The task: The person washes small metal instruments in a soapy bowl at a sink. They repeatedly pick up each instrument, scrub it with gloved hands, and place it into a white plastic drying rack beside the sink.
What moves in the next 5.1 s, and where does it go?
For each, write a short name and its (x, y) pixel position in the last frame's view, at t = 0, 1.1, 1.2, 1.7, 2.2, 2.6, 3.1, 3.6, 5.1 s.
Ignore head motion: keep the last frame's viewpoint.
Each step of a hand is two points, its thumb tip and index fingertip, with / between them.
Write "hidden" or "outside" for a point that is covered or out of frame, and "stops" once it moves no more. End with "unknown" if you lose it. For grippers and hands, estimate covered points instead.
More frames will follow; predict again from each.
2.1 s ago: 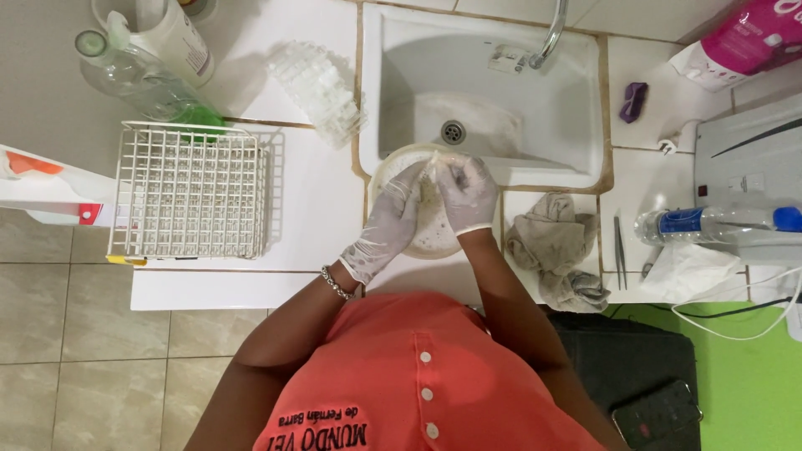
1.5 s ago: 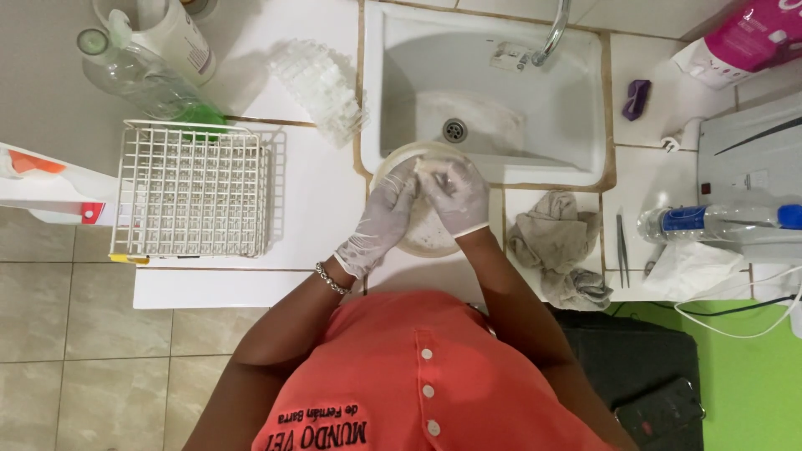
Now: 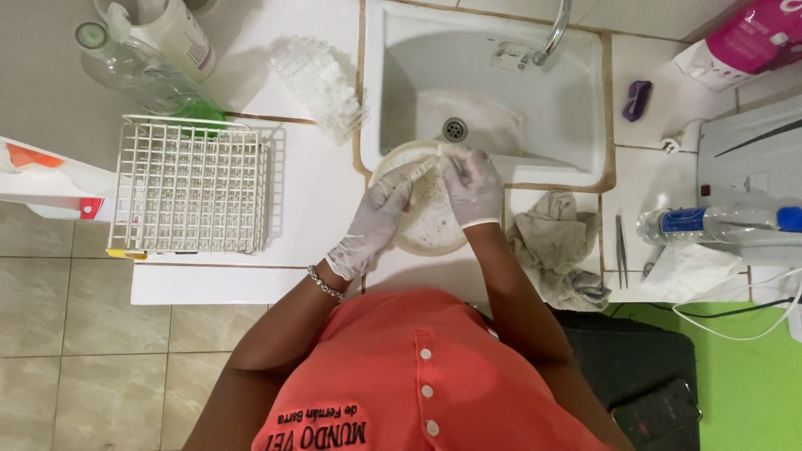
small clear test tube: (424, 168) (426, 180) (429, 180) stops
white cleaning gauze: (446, 153) (444, 170) (446, 169) (456, 167) (462, 183) (455, 177) (460, 181) (452, 178) (450, 190)
left hand: (405, 188)/(415, 183) (425, 187)/(431, 188) (428, 193)/(430, 176) (420, 188)/(428, 189) (422, 190)/(419, 201) (423, 191)/(422, 181) (424, 187)/(412, 201) (415, 176)/(407, 182) (427, 188)/(426, 172)
right hand: (441, 160)/(447, 154) (455, 172)/(450, 162) (453, 169)/(451, 163) (459, 165)/(461, 157) (445, 184)/(455, 172) (440, 180)/(445, 171) (449, 182)/(449, 176) (444, 182)/(445, 174) (442, 172)/(447, 171)

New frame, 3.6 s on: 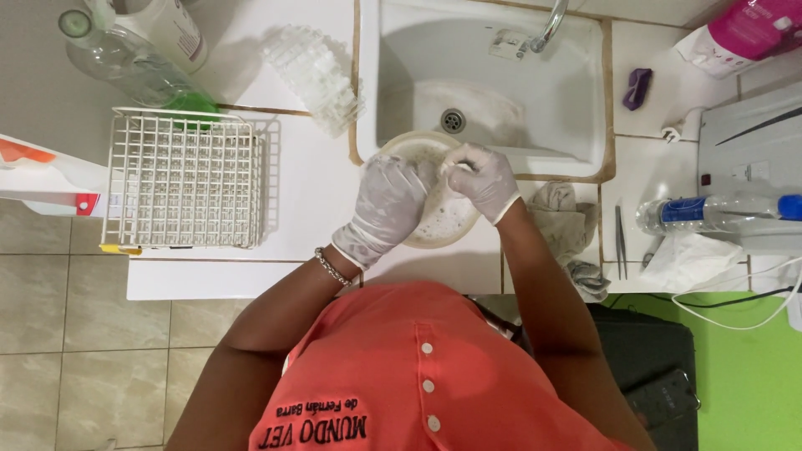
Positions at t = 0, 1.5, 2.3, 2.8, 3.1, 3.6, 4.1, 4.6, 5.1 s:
left hand: (415, 167)/(406, 173) (427, 179)/(426, 164) (429, 179)/(439, 170) (435, 182)/(421, 174) (428, 174)/(418, 170) (424, 182)/(433, 185) (429, 171)/(442, 162) (421, 183)/(417, 176) (429, 185)/(438, 188)
right hand: (444, 174)/(445, 166) (442, 163)/(447, 162) (462, 169)/(467, 167) (442, 178)/(443, 168) (442, 169)/(443, 167) (440, 182)/(442, 173) (447, 172)/(451, 160) (443, 172)/(444, 167) (442, 187)/(443, 175)

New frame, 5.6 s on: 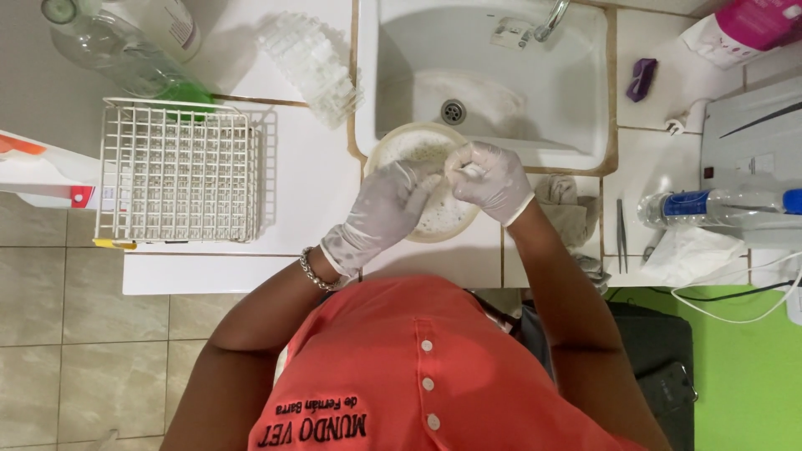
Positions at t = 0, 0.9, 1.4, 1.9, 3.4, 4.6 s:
white cleaning gauze: (464, 172) (461, 183) (460, 184) (457, 179) (468, 166) (452, 161)
left hand: (438, 180)/(440, 175) (441, 167)/(453, 164) (443, 173)/(441, 188) (423, 173)/(423, 157) (437, 176)/(439, 186) (431, 163)/(441, 161)
right hand: (444, 181)/(447, 170) (451, 170)/(452, 168) (453, 175)/(455, 173) (446, 172)/(448, 167) (437, 185)/(442, 171) (439, 165)/(448, 150)

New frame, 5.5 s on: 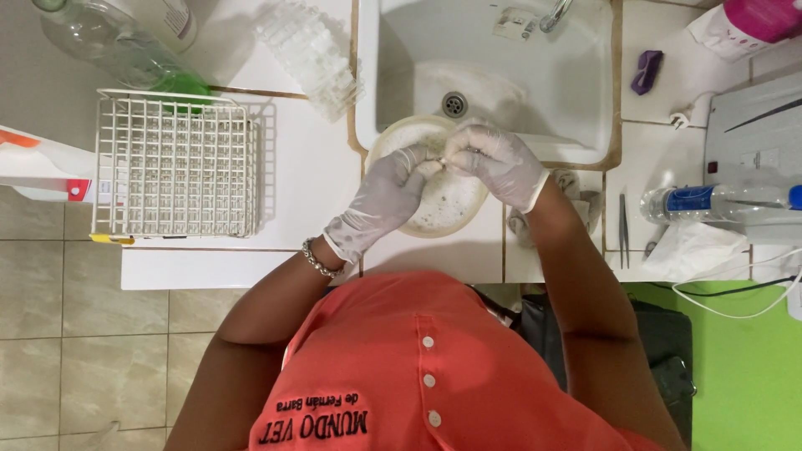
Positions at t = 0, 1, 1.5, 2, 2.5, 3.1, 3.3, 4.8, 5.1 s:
small clear test tube: (437, 163) (438, 169) (438, 167) (434, 154) (437, 158) (442, 179) (442, 175) (387, 135) (404, 156)
white cleaning gauze: (455, 158) (452, 162) (453, 161) (449, 148) (454, 147) (462, 166) (460, 163) (421, 148) (419, 141)
left hand: (439, 157)/(451, 156) (439, 167)/(441, 175) (437, 167)/(445, 169) (430, 152)/(442, 149) (436, 151)/(446, 150) (443, 177)/(430, 183) (440, 171)/(446, 181) (400, 158)/(393, 135) (407, 163)/(409, 148)
right hand: (445, 158)/(444, 153) (446, 164)/(451, 160) (446, 168)/(446, 161) (443, 150)/(460, 132) (446, 162)/(462, 146) (454, 184)/(469, 164) (455, 182)/(470, 162) (425, 151)/(427, 140) (420, 150)/(427, 146)

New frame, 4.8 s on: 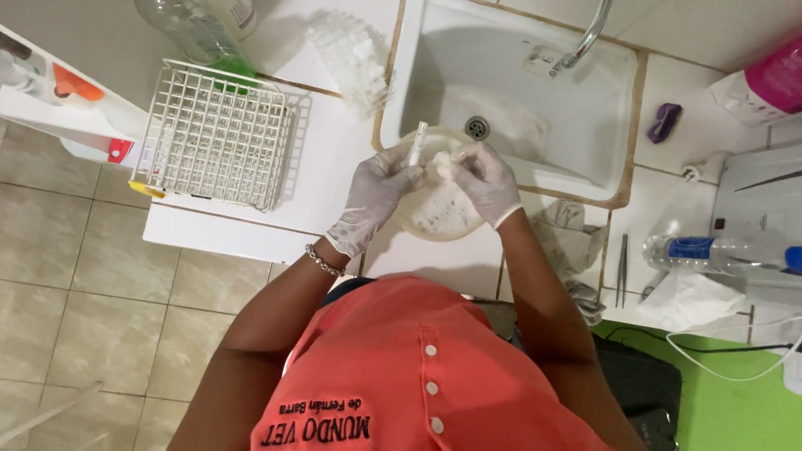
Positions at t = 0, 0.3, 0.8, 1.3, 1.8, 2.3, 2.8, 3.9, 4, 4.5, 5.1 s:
small clear test tube: (417, 145) (429, 168) (444, 155) (442, 163) (449, 162) (439, 160) (417, 151) (426, 155) (426, 155) (430, 154) (432, 159)
white cleaning gauze: (446, 163) (445, 157) (461, 148) (466, 151) (473, 148) (465, 146) hidden (446, 148) (445, 159) (454, 151) (455, 157)
left hand: (425, 169)/(422, 146) (431, 174)/(435, 161) (432, 170)/(438, 166) (440, 175)/(433, 165) (443, 172)/(440, 163) (437, 173)/(432, 166) (416, 165)/(420, 164) (425, 165)/(430, 151) (425, 164)/(431, 150) (428, 168)/(433, 151) (428, 170)/(435, 156)
right hand: (449, 167)/(453, 157) (445, 166)/(453, 162) (457, 145)/(466, 139) (461, 143)/(463, 143) (455, 151)/(463, 153) (450, 137)/(456, 145) (431, 169)/(438, 157) (436, 147)/(441, 146) (427, 158)/(432, 156) (443, 149)/(446, 148) (442, 155)/(448, 155)

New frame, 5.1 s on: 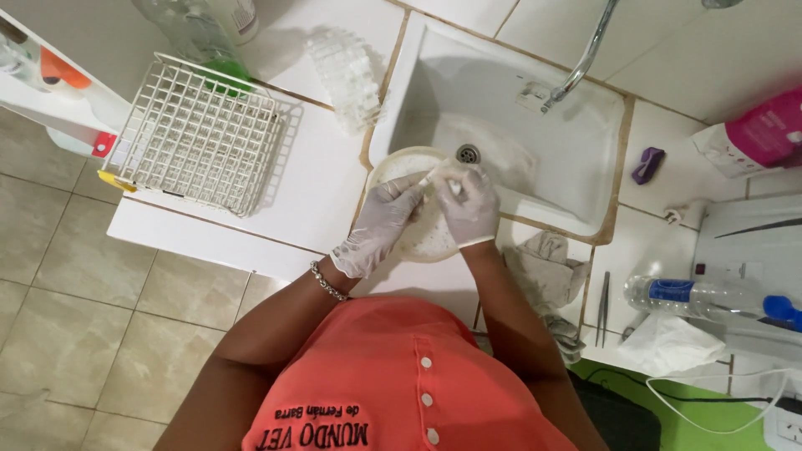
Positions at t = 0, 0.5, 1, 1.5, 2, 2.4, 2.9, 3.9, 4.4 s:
white cleaning gauze: (450, 180) (434, 187) (435, 186) (438, 183) (437, 184) hidden hidden hidden hidden
left hand: (423, 190)/(430, 178) (420, 192)/(427, 181) (421, 191)/(430, 179) (421, 194)/(428, 178) (425, 211)/(426, 190) (404, 192)/(408, 177) (394, 185)/(399, 167) (432, 212)/(445, 196) (459, 216)/(462, 199)
right hand: (437, 178)/(444, 178) (425, 190)/(421, 188) (436, 182)/(434, 180) (425, 190)/(427, 183) (428, 183)/(433, 168) (423, 198)/(423, 174) (431, 194)/(428, 196) (430, 210)/(443, 190) (441, 203)/(447, 191)

